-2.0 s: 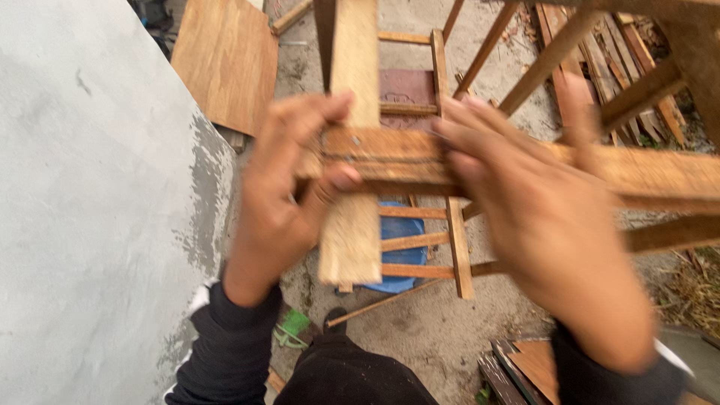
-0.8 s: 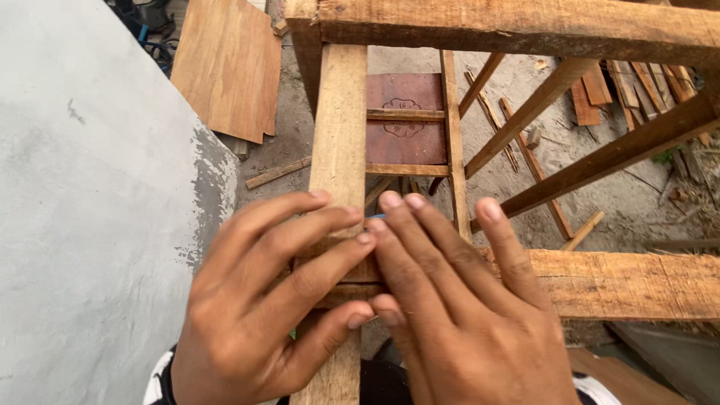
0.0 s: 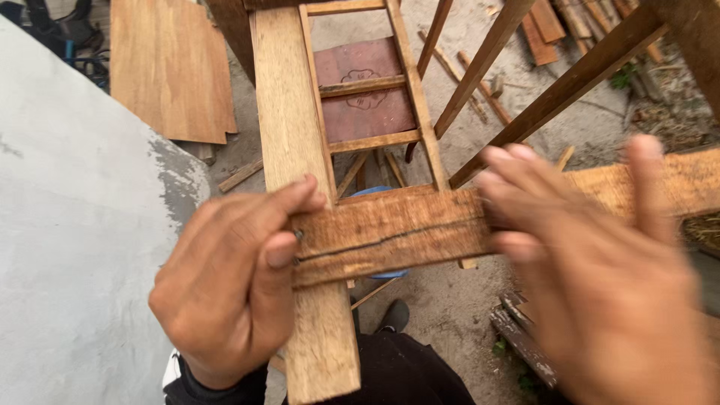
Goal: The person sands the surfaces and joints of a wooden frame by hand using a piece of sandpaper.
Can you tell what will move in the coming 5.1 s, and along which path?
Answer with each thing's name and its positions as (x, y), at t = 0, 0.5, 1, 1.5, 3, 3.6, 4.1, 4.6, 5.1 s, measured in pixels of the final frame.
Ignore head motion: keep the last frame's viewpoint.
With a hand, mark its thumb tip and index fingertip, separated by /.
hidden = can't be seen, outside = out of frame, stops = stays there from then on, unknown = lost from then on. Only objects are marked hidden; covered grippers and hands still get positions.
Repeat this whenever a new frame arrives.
folded maroon sandpaper: (489, 211) (602, 206) (664, 191) hidden outside outside outside outside outside
left hand: (283, 222)/(285, 185) (260, 221)/(270, 202) (243, 211)/(256, 203) (224, 226)/(240, 206) (547, 218)/(515, 170) (512, 237)/(481, 193) (481, 247)/(455, 205) (495, 248)/(471, 203) (506, 238)/(468, 202)
right hand: (473, 203)/(461, 155) (596, 198)/(570, 164) (681, 194)/(648, 166) (716, 172)/(685, 138) outside/(704, 117) outside outside outside outside

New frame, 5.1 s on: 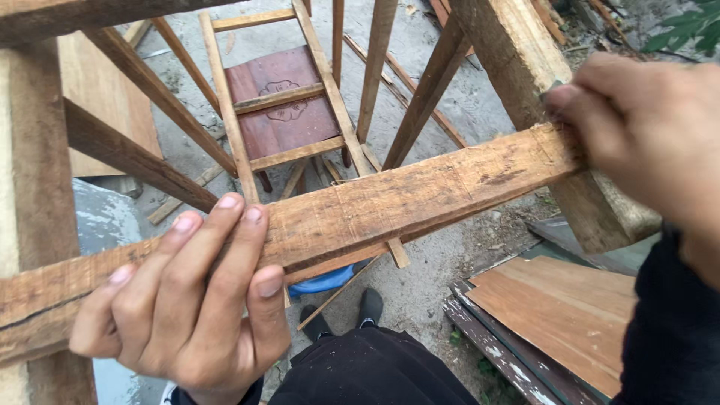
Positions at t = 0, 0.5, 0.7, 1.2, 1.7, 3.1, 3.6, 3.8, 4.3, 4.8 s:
folded maroon sandpaper: (556, 101) (563, 100) (566, 100) (574, 98) (520, 91) hidden hidden hidden (308, 179) (206, 294)
left hand: (261, 264)/(240, 229) (249, 255)/(226, 218) (259, 256)/(237, 222) (260, 264)/(239, 223) (245, 242)/(240, 205) (7, 355)/(37, 278) (42, 309)/(44, 253) (56, 286)/(57, 244) (6, 297)/(27, 260) outside
right hand: (533, 93)/(551, 112) (489, 118)/(516, 133) (522, 90)/(543, 108) (547, 80)/(564, 106) (515, 100)/(536, 134) (345, 184)/(362, 188) (312, 223)/(328, 218) unknown

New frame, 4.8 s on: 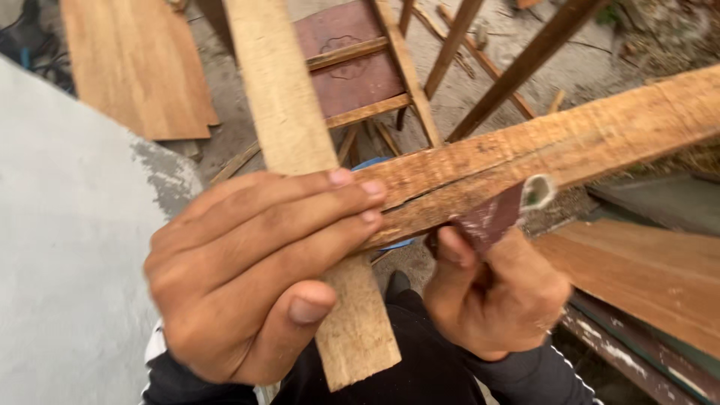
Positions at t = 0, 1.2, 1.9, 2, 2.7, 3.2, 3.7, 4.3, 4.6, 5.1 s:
folded maroon sandpaper: (495, 216) (489, 206) (576, 152) (685, 89) (410, 197) (397, 195) (387, 194) (406, 191) (424, 174) (458, 98)
left hand: (332, 285)/(366, 213) (342, 241)/(369, 207) (331, 228)/(358, 209) (332, 245)/(359, 218) (341, 289)/(378, 236) (284, 318)/(337, 173) (340, 281)/(362, 179) (386, 247)/(400, 168) (391, 242)/(400, 176) (454, 255)/(404, 141)
right hand: (481, 225)/(500, 233) (468, 211)/(489, 221) (568, 156)/(579, 158) (626, 130)/(633, 137) (437, 220)/(405, 171) (393, 305)/(365, 212) (449, 257)/(424, 186) (459, 233)/(439, 188) (448, 231)/(425, 167) (488, 174)/(463, 79)

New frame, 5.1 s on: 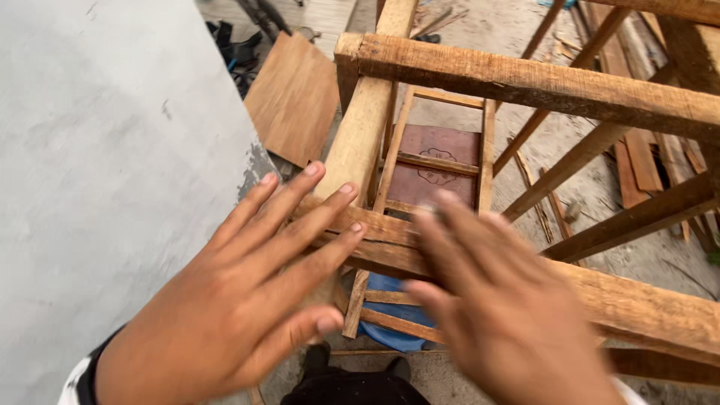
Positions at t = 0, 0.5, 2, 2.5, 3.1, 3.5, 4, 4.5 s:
folded maroon sandpaper: (425, 225) hidden hidden hidden (583, 285) (620, 274) (578, 277) (667, 272)
left hand: (344, 320)/(356, 232) (434, 289)/(417, 231) (432, 279)/(426, 236) (438, 281)/(433, 237) (435, 280)/(429, 232) (415, 291)/(407, 249) (413, 301)/(408, 255) (441, 300)/(428, 252)
right hand: (423, 289)/(434, 214) (464, 319)/(474, 236) (522, 359)/(537, 259) (612, 334)/(619, 269) (609, 338)/(606, 277) (637, 355)/(628, 271) (600, 396)/(599, 286) (617, 342)/(650, 256)

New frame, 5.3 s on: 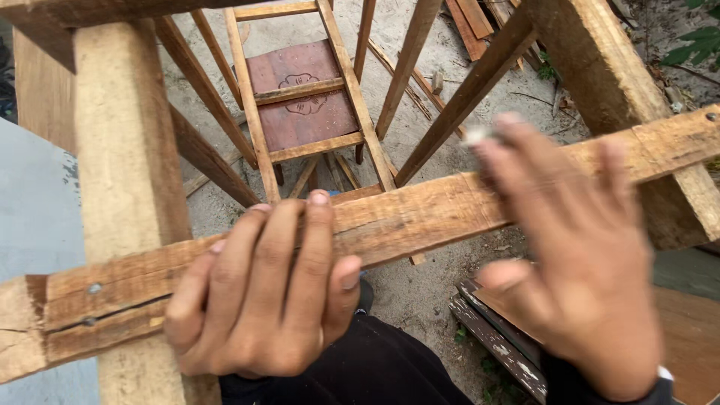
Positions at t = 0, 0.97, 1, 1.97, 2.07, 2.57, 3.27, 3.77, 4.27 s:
folded maroon sandpaper: (481, 152) (623, 163) (631, 163) (618, 143) (582, 156) (628, 170) (497, 205) (530, 171) (546, 184)
left hand: (345, 249)/(312, 195) (317, 302)/(294, 247) (312, 300)/(290, 246) (567, 179)/(506, 165) (560, 177)/(506, 171) (531, 185)/(483, 182) (498, 225)/(455, 204) (499, 214)/(456, 199) (514, 195)/(473, 191)
right hand: (498, 271)/(503, 150) (598, 226)/(589, 131) (611, 223)/(605, 130) (657, 162)/(620, 137) (637, 172)/(596, 150) (611, 201)/(572, 186) (599, 237)/(583, 221) (605, 209)/(594, 188) (618, 221)/(620, 203)

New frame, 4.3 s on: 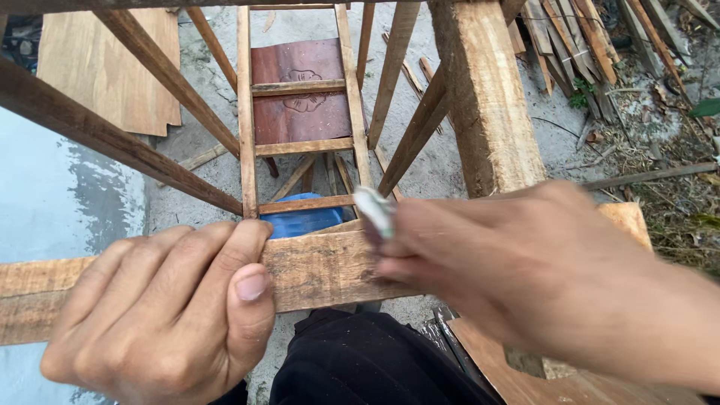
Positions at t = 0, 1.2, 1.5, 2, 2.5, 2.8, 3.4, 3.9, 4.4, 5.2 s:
folded maroon sandpaper: (377, 223) (334, 192) (427, 174) (365, 155) (473, 142) (352, 185) (191, 207) (120, 217) (57, 229) (192, 220)
left hand: (245, 233)/(247, 218) (96, 226)/(97, 181) (45, 258)/(55, 190) (30, 302)/(18, 198) (16, 361)/outside outside outside outside outside outside
right hand: (435, 280)/(453, 259) (338, 262)/(329, 188) (368, 220)/(390, 188) (353, 182)/(350, 160) (471, 167)/(460, 154) (359, 193)/(380, 210) (172, 211)/(215, 235) (108, 226)/(147, 263) (21, 228)/(80, 256) (206, 247)/(225, 222)

